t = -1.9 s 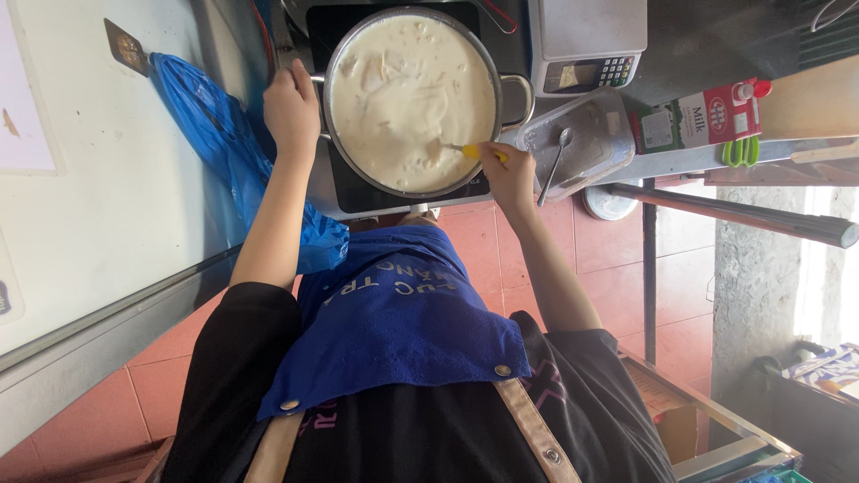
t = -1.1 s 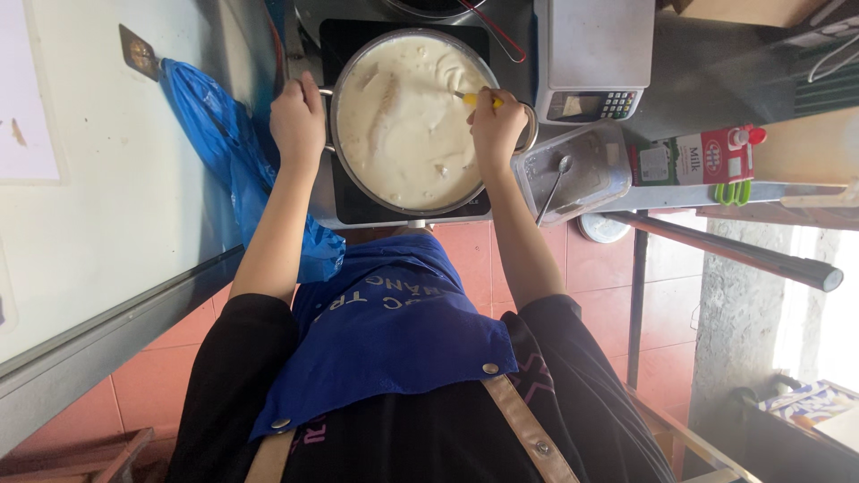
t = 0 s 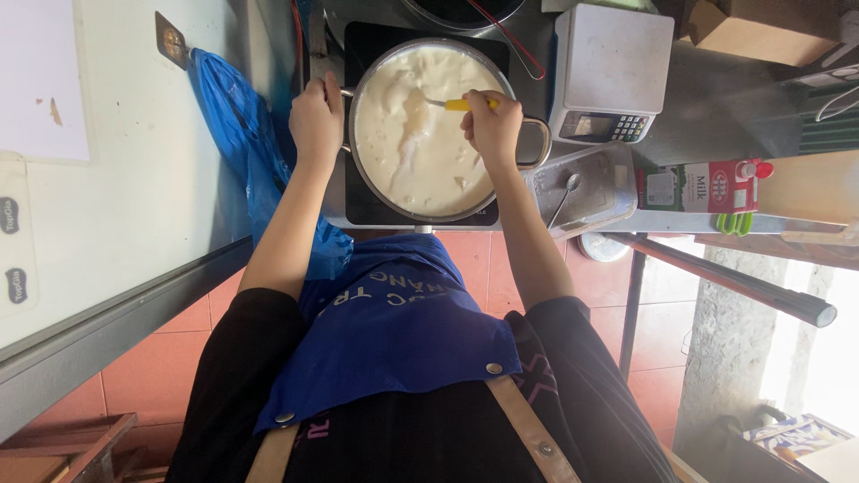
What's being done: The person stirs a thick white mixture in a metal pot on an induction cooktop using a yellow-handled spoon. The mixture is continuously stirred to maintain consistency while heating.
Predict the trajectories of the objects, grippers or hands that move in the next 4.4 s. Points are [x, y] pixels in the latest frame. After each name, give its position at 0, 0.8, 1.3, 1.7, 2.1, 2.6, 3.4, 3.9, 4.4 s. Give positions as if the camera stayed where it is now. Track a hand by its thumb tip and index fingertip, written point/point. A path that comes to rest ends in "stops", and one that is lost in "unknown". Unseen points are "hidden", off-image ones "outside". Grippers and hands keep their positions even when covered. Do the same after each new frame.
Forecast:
yellow-handled metal ladle: [450, 103] [510, 137] [480, 136] [457, 122] [457, 123] [466, 117] [460, 168] [471, 147] [517, 271]
left hand: [331, 75]/[332, 101] [334, 75]/[336, 100] [334, 75]/[335, 101] [332, 74]/[334, 101] [334, 77]/[337, 103] [336, 77]/[338, 102] [337, 74]/[335, 100] [332, 74]/[332, 98] [481, 167]/[476, 171]
right hand: [471, 93]/[461, 97] [540, 132]/[528, 133] [489, 142]/[488, 138] [473, 119]/[466, 123] [463, 115]/[458, 117] [469, 106]/[465, 109] [478, 157]/[468, 158] [484, 149]/[484, 145] [529, 269]/[523, 271]

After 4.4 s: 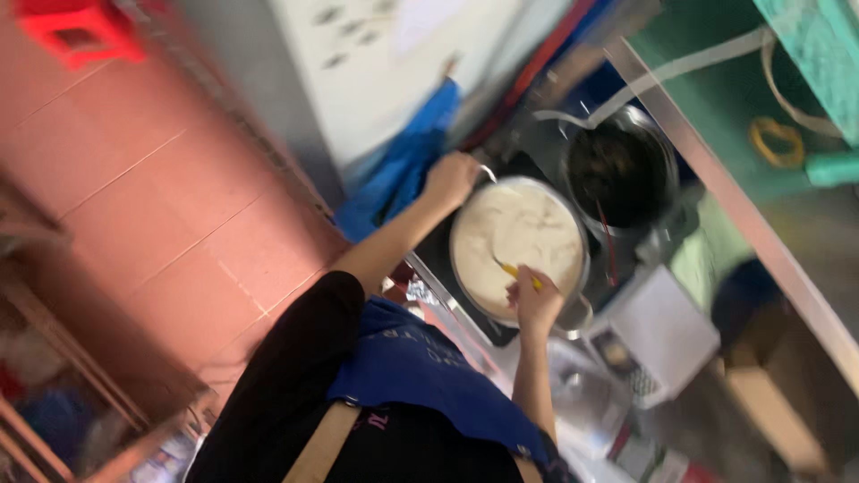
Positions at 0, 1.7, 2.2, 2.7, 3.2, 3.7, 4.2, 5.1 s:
yellow-handled metal ladle: [510, 270] [608, 326] [596, 304] [499, 159] [469, 161] [472, 157] [479, 148] [486, 150]
right hand: [522, 268]/[516, 271] [618, 317]/[619, 319] [608, 287]/[608, 288] [509, 147]/[507, 149] [486, 155]/[485, 155] [494, 153]/[493, 153] [500, 162]/[499, 155] [507, 175]/[504, 165]

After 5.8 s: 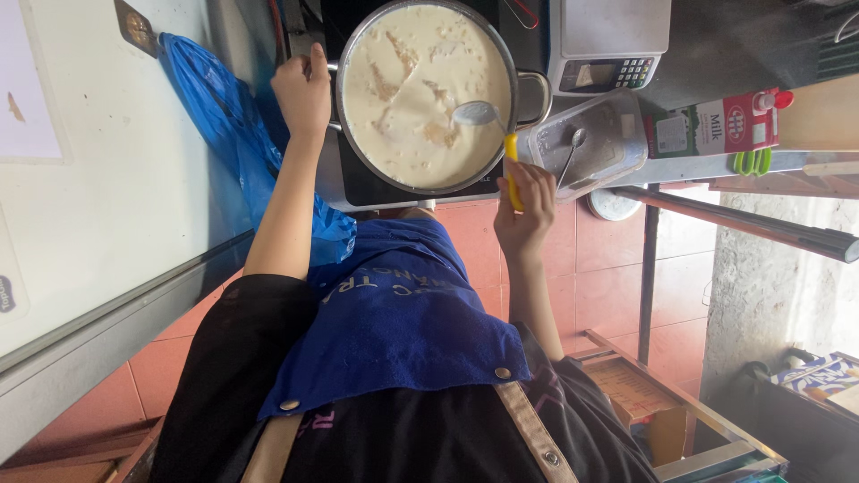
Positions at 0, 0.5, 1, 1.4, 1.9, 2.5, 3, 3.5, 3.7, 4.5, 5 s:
yellow-handled metal ladle: [507, 134] [498, 124] [473, 136] [481, 130] [490, 123] [492, 123] [477, 134] [485, 128] [492, 123] [497, 119] [502, 116]
right hand: [504, 178]/[512, 161] [499, 150]/[502, 136] [500, 140]/[492, 136] [507, 147]/[502, 137] [511, 143]/[510, 133] [517, 137]/[515, 128] [516, 125]/[500, 130] [546, 98]/[517, 121] [553, 94]/[523, 117] [568, 89]/[531, 116] [573, 93]/[537, 118]

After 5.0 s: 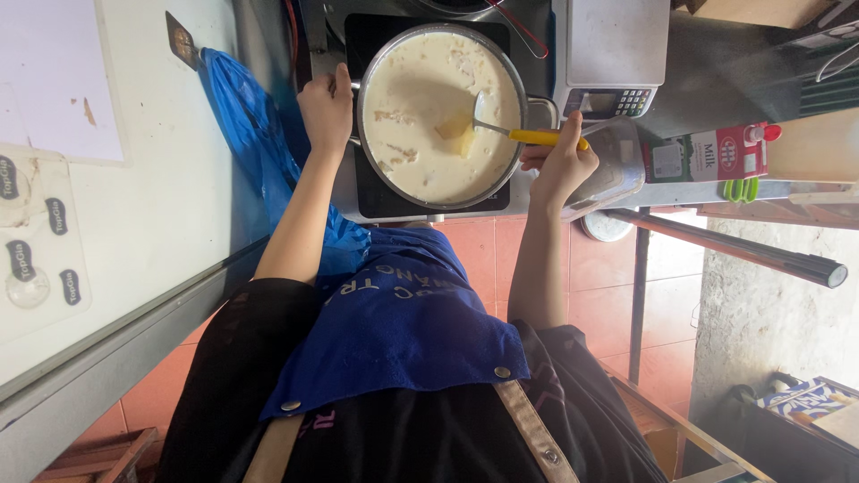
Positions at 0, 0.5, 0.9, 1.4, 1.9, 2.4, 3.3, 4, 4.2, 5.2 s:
yellow-handled metal ladle: [510, 133] [508, 125] [465, 179] [461, 201] [466, 198] [485, 161] [458, 190] [525, 146] [514, 133] [471, 112]
right hand: [578, 114]/[543, 136] [521, 154]/[526, 137] [468, 219]/[471, 194] [464, 219]/[471, 214] [488, 184]/[482, 193] [492, 197]/[495, 177] [463, 227]/[465, 204] [530, 138]/[534, 137] [513, 124]/[515, 124] [473, 92]/[474, 94]

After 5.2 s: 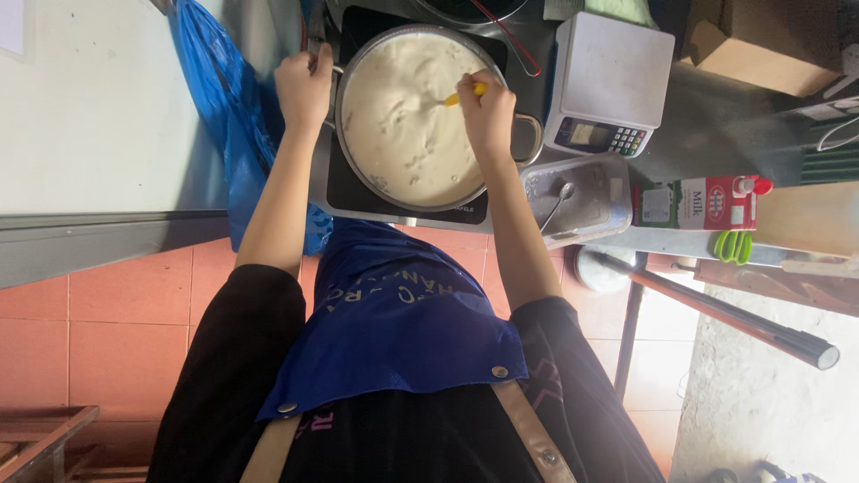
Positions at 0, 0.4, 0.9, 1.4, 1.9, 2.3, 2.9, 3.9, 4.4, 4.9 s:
yellow-handled metal ladle: [452, 99] [437, 99] [438, 101] [467, 98] [441, 90] [453, 93] [448, 114] [458, 145] [464, 112] [465, 117]
right hand: [456, 78]/[457, 82] [450, 86]/[452, 85] [452, 90]/[455, 87] [478, 76]/[481, 81] [458, 80]/[458, 83] [477, 85]/[476, 88] [466, 101]/[466, 103] [491, 119]/[483, 130] [470, 111]/[474, 114] [468, 102]/[469, 106]

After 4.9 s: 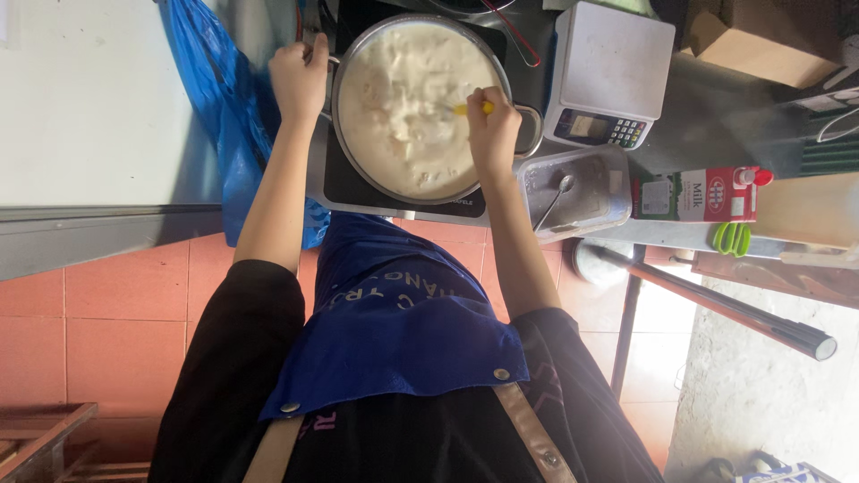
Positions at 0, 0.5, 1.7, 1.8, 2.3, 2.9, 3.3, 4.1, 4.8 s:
yellow-handled metal ladle: [462, 109] [465, 108] [450, 98] [443, 84] [448, 87] [467, 104] [443, 70] [451, 95] [462, 80]
right hand: [465, 93]/[465, 97] [474, 88]/[476, 90] [460, 75]/[464, 78] [459, 71]/[464, 76] [458, 71]/[461, 73] [487, 68]/[492, 75] [454, 54]/[452, 60] [451, 98]/[454, 90] [450, 117]/[453, 95]

